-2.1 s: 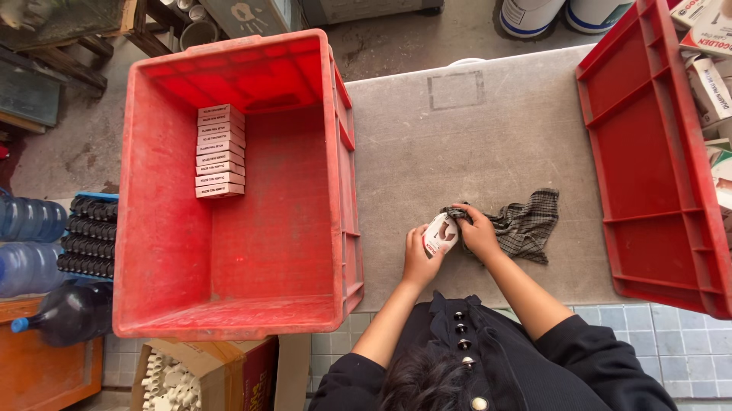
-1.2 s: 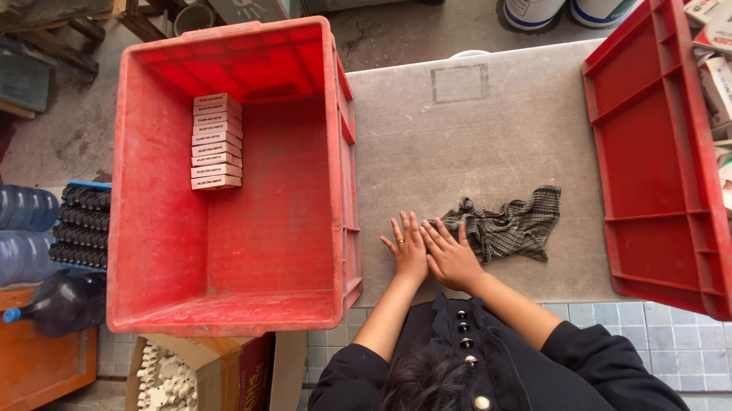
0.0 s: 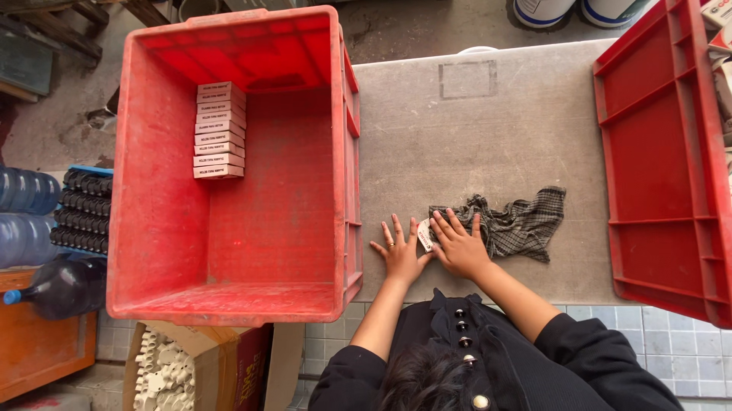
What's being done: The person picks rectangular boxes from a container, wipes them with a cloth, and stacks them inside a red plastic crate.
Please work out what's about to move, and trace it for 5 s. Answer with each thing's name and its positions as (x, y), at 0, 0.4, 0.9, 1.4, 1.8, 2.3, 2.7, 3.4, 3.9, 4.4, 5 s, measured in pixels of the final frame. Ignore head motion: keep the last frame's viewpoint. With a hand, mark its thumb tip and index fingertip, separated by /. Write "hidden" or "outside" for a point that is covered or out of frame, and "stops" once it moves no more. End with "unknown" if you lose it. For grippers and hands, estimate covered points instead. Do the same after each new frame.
small white cardboard box: (428, 235) (426, 234) (437, 231) (440, 238) (441, 239) (438, 226) (437, 223) (440, 219) (436, 222) stops
left hand: (434, 261)/(414, 224) (433, 260)/(413, 222) (431, 257)/(419, 224) (432, 253)/(436, 242) (433, 254)/(432, 235) (432, 245)/(428, 225) (437, 244)/(423, 215) (428, 241)/(423, 214) (429, 240)/(423, 213) (429, 247)/(441, 225) (437, 253)/(418, 219)
right hand: (430, 250)/(426, 221) (424, 255)/(420, 227) (476, 223)/(466, 203) (455, 238)/(445, 226) (453, 247)/(445, 222) (456, 242)/(443, 208) (456, 233)/(439, 201) (497, 206)/(494, 181) (452, 232)/(443, 214) (493, 214)/(490, 195) (459, 243)/(448, 221)

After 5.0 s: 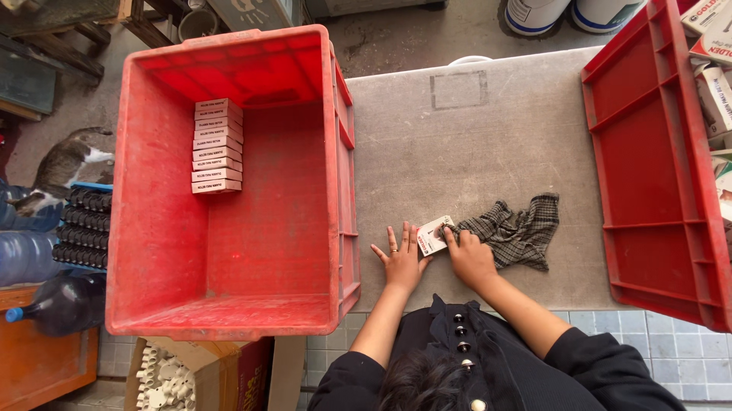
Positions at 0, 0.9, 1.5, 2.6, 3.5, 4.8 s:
small white cardboard box: (435, 235) (436, 233) (436, 236) (437, 219) (170, 216) (185, 193)
dark checkered cloth: (515, 231) (513, 231) (517, 228) (499, 228) stops
left hand: (434, 262)/(415, 229) (433, 262)/(414, 229) (432, 260)/(413, 228) (413, 260)/(393, 212) (174, 216)/(158, 216) (188, 186)/(188, 197)
right hand: (456, 252)/(444, 230) (442, 254)/(427, 239) (495, 237)/(493, 209) (444, 287)/(447, 259) (186, 217)/(193, 204) (210, 211)/(215, 180)

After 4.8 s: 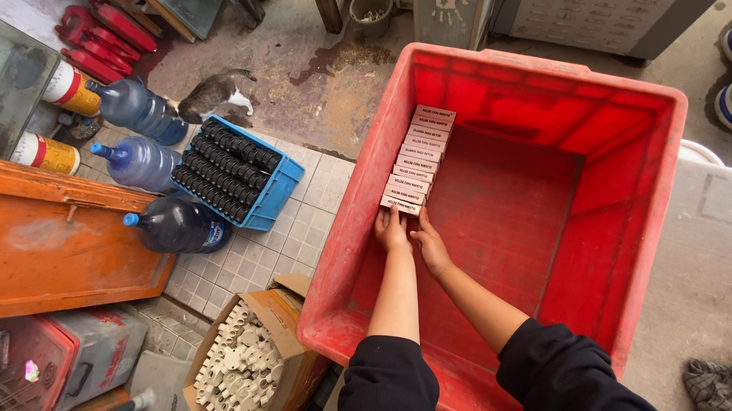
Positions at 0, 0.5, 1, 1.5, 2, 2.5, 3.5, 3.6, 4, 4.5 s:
small white cardboard box: (400, 207) (402, 205) (402, 209) (401, 207) (401, 209) (417, 219) stops
left hand: (395, 195)/(378, 200) (394, 192)/(381, 204) (386, 199)/(383, 206) (385, 197)/(381, 205) (396, 207)/(385, 216) (574, 176)/(521, 169) outside outside outside outside
right hand: (407, 231)/(418, 197) (443, 186)/(440, 186) (485, 170)/(496, 189) (448, 145)/(436, 147) (513, 187)/(519, 198) (635, 172)/(626, 152) outside outside outside outside

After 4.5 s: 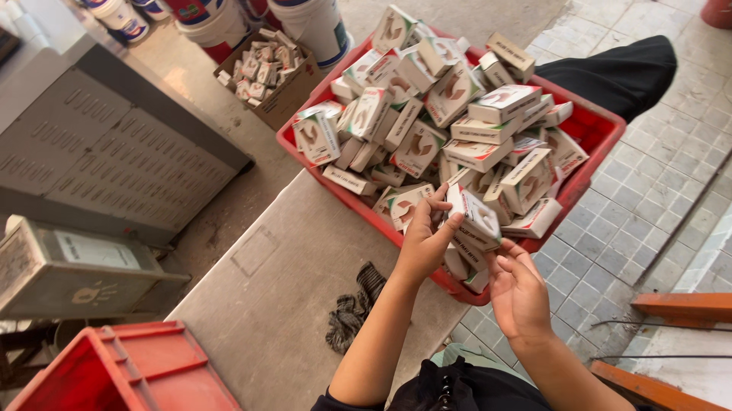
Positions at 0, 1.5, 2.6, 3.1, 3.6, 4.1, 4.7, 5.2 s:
dark checkered cloth: (353, 308) (369, 314) (372, 319) (374, 318) stops
small white cardboard box: (472, 216) (293, 394) (307, 369) (309, 369) (305, 374) (306, 373) (311, 366) (314, 362)
left hand: (457, 221)/(451, 218) (312, 409)/(280, 383) (330, 394)/(297, 376) (336, 390)/(295, 375) (331, 386)/(298, 373) (330, 383)/(299, 372) (325, 386)/(298, 371) (334, 385)/(303, 370)
right hand: (502, 266)/(503, 247) (324, 331)/(335, 317) (320, 410)/(301, 386) (321, 404)/(302, 385) (324, 383)/(311, 377) (318, 381)/(305, 370) outside/(306, 398) (323, 405)/(308, 382)

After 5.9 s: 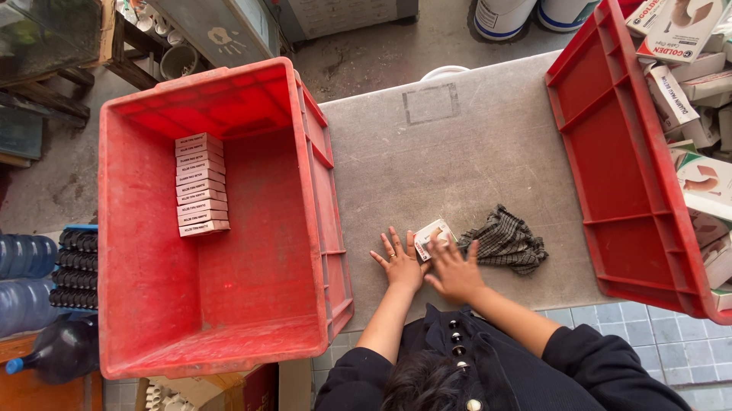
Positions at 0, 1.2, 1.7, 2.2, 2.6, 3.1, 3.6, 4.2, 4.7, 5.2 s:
left hand: (435, 268)/(409, 234) (433, 267)/(410, 236) (433, 253)/(420, 250) (428, 257)/(421, 235) (435, 253)/(419, 233) (426, 253)/(422, 237) (431, 253)/(428, 242) (432, 275)/(409, 238) (425, 274)/(409, 233) (424, 275)/(409, 235)
right hand: (422, 279)/(426, 249) (433, 246)/(436, 219) (475, 248)/(462, 226) (438, 269)/(415, 245) (444, 265)/(424, 238) (435, 275)/(412, 253) (443, 268)/(413, 243) (444, 274)/(413, 252) (441, 285)/(412, 250) (449, 298)/(413, 261)

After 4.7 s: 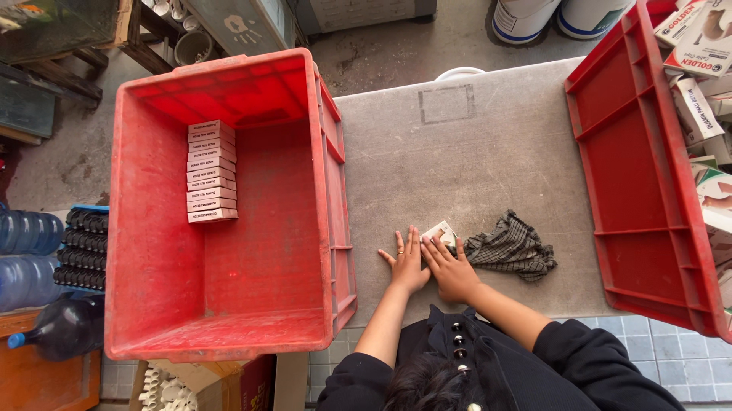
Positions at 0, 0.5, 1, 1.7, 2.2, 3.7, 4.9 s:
left hand: (431, 273)/(417, 231) (429, 275)/(416, 233) (433, 275)/(417, 233) (439, 273)/(418, 236) (429, 245)/(416, 231) (425, 252)/(404, 219) (431, 259)/(410, 229)
right hand: (446, 285)/(419, 249) (453, 298)/(420, 260) (432, 273)/(422, 244) (439, 256)/(440, 225) (442, 244)/(431, 221) (439, 275)/(414, 245) (427, 268)/(415, 241)

